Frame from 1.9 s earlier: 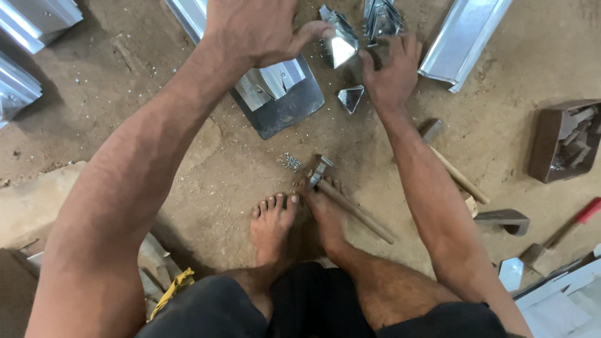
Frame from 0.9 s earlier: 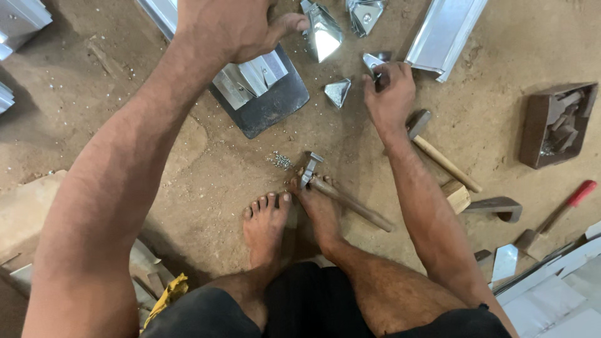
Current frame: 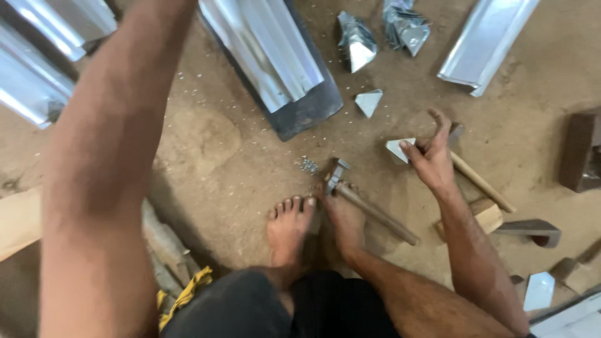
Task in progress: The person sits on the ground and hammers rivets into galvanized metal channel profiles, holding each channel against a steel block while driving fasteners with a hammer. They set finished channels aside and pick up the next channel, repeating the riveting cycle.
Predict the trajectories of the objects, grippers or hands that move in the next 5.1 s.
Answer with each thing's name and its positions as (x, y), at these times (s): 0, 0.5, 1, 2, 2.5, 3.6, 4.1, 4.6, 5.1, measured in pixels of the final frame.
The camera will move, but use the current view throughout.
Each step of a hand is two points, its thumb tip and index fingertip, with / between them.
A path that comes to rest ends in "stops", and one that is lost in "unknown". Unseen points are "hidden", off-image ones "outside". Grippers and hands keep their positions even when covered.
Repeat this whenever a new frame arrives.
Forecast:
galvanized metal channel: hidden hidden (303, 31) (268, 57) (260, 53) (264, 63) (283, 68) (282, 66) (271, 67)
short-headed hammer with dark handle: (368, 207) (368, 207) (368, 207) (368, 207) (368, 207) (403, 192) (405, 173) stops
triangular metal corner piece: (400, 148) (398, 149) (396, 150) (361, 133) hidden hidden hidden hidden hidden
right hand: (400, 142)/(417, 120) (372, 126)/(384, 112) (376, 135)/(395, 115) (345, 131)/(360, 102) (320, 183)/(362, 105) (400, 208)/(409, 199) (341, 163)/(367, 129) (349, 147)/(355, 117) (329, 151)/(351, 107)

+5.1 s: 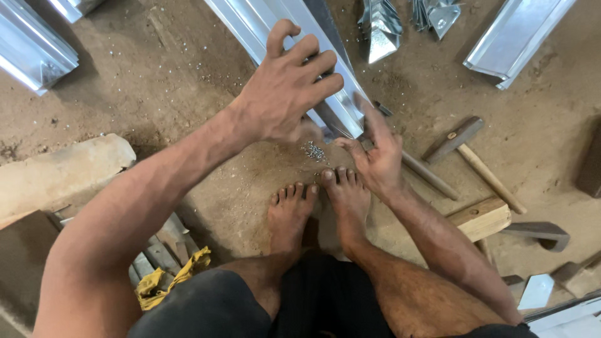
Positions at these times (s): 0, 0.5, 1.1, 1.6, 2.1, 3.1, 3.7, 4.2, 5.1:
galvanized metal channel: (282, 42) (266, 35) (277, 28) (280, 27) (272, 62) (287, 71) (282, 67) (257, 81) (283, 62)
short-headed hammer with dark handle: (415, 166) (413, 162) (398, 140) (396, 91) (401, 177) stops
long-headed hammer with light handle: (481, 167) (481, 167) (481, 167) (481, 167) (481, 167) (481, 167) (481, 167) (481, 167) (474, 150)
left hand: (325, 136)/(327, 85) (326, 127)/(311, 93) (307, 103)/(299, 75) (308, 100)/(301, 73) (325, 139)/(316, 122) (329, 121)/(307, 77) (332, 121)/(310, 74) (311, 136)/(287, 90) (327, 120)/(307, 78)
right hand: (338, 139)/(365, 93) (364, 149)/(392, 117) (389, 136)/(411, 139) (388, 103)/(396, 95) (368, 167)/(377, 137) (354, 152)/(355, 142) (336, 136)/(335, 129) (339, 110)/(335, 99) (474, 164)/(488, 148)

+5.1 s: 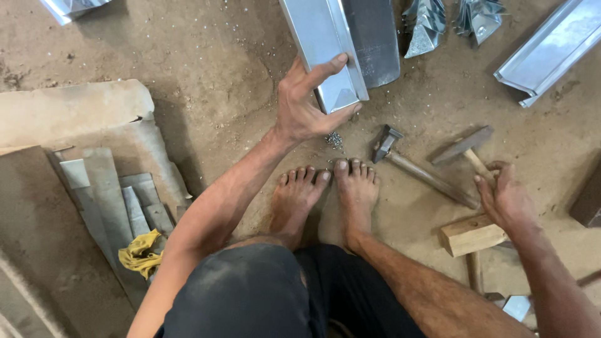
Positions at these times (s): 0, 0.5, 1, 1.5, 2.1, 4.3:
galvanized metal channel: (322, 38) (324, 40) (326, 44) (324, 39) (334, 42) (408, 42)
long-headed hammer with light handle: (479, 167) (409, 140) (452, 185) (409, 130) (490, 185) (468, 144)
left hand: (353, 107)/(344, 59) (353, 107)/(348, 59) (357, 105)/(348, 57) (359, 105)/(349, 56) (356, 100)/(350, 53) (470, 38)/(444, 29)
right hand: (476, 180)/(492, 167) (413, 164)/(424, 150) (419, 164)/(426, 145) (416, 164)/(425, 150) (398, 167)/(410, 155) (403, 57)/(400, 45)

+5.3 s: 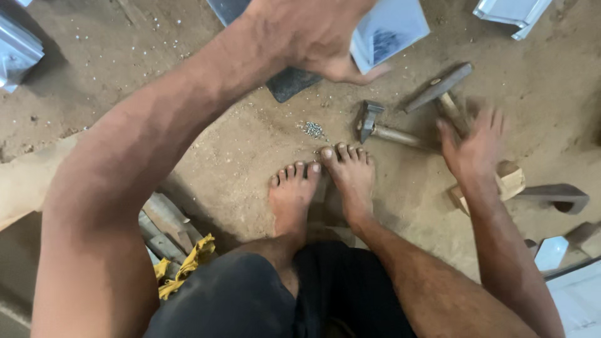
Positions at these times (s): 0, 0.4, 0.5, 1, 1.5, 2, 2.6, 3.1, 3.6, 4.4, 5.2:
galvanized metal channel: (387, 26) (343, 36) (344, 30) (345, 35) (344, 33) (340, 18) (339, 16) outside outside outside outside
short-headed hammer with dark handle: (402, 137) (402, 137) (402, 137) (402, 137) (402, 137) (402, 137) (402, 137) (425, 147) (381, 116) (382, 130) (375, 156)
long-headed hammer with light handle: (454, 115) (456, 138) (437, 138) (405, 124) (436, 142) (430, 119) (445, 132) (476, 127) stops
left hand: (361, 72)/(365, 7) (342, 80)/outside (339, 80)/outside (339, 80)/(352, 9) (340, 78)/(355, 8) (338, 79)/(357, 10) (335, 75)/(355, 8) (296, 37)/outside outside outside outside
right hand: (445, 124)/(475, 107) (456, 180)/(467, 170) (446, 179)/(451, 171) (434, 158)/(447, 155) (438, 171)/(457, 158) (416, 154)/(417, 151) (448, 147)/(458, 149) (383, 132)/(393, 120) (364, 107)/(385, 60) (372, 132)/(372, 94) outside/(373, 323)

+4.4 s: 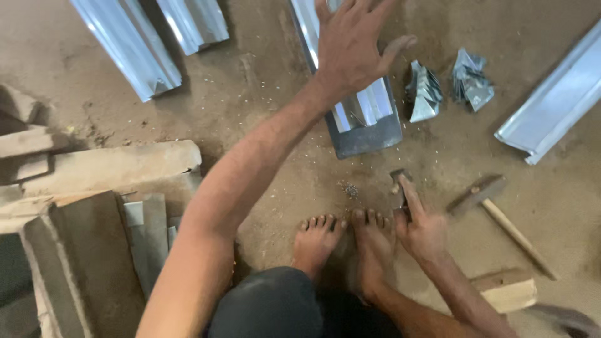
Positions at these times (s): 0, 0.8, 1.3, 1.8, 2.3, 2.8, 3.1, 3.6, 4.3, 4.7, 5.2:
galvanized metal channel: (343, 56) (125, 46) (118, 30) (120, 15) (135, 7) (146, 12) (110, 43) (113, 42) (184, 77) stops
galvanized metal channel: (559, 94) (559, 94) (559, 94) (559, 94) (536, 107) (529, 114) (520, 119) (525, 121) (581, 88) (357, 71) (361, 62)
short-headed hammer with dark handle: (408, 207) (401, 228) stops
left hand: (404, 37)/(371, 11) (132, 39)/(93, 9) (106, 11)/outside outside outside outside (105, 12)/outside (136, 35)/outside (315, 53)/outside (342, 147)/(359, 106) (340, 149)/(369, 114)
right hand: (396, 209)/(403, 176) outside/(409, 327) (524, 149)/(558, 126) (491, 160)/(530, 103) (498, 150)/(533, 106) (518, 144)/(541, 105) (505, 138)/(535, 93) (499, 153)/(532, 106) (492, 184)/(509, 157) (403, 194)/(401, 170) (427, 155)/(435, 151)

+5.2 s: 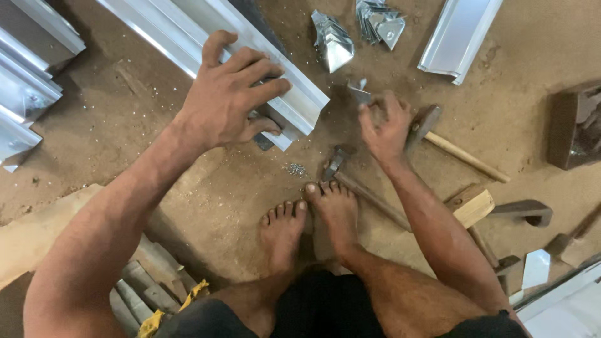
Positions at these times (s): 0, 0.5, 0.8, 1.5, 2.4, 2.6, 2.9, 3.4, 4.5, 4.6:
galvanized metal channel: (221, 52) (232, 65) (239, 75) (239, 73) (225, 83) (223, 80) (235, 82) (241, 76) (254, 111) (256, 113)
short-headed hammer with dark handle: (364, 192) (364, 192) (364, 192) (364, 192) (364, 192) (364, 192) (360, 189) (403, 152) (390, 168) (390, 168)
triangular metal corner piece: (360, 95) (371, 136) (340, 139) (346, 134) hidden hidden hidden hidden hidden hidden
left hand: (272, 134)/(285, 87) (288, 147)/(301, 102) (290, 144)/(305, 97) (296, 144)/(306, 99) (301, 163)/(289, 118) (320, 169)/(288, 121) (305, 151)/(282, 118) (289, 138)/(270, 106) (300, 155)/(286, 130) (303, 155)/(266, 124)
right hand: (363, 105)/(369, 99) (366, 147)/(375, 121) (333, 143)/(338, 108) (336, 140)/(345, 104) (310, 191)/(342, 107) (306, 198)/(341, 111) (342, 187)/(356, 170) (383, 150)/(398, 152) (302, 150)/(299, 141) (293, 143)/(291, 143)

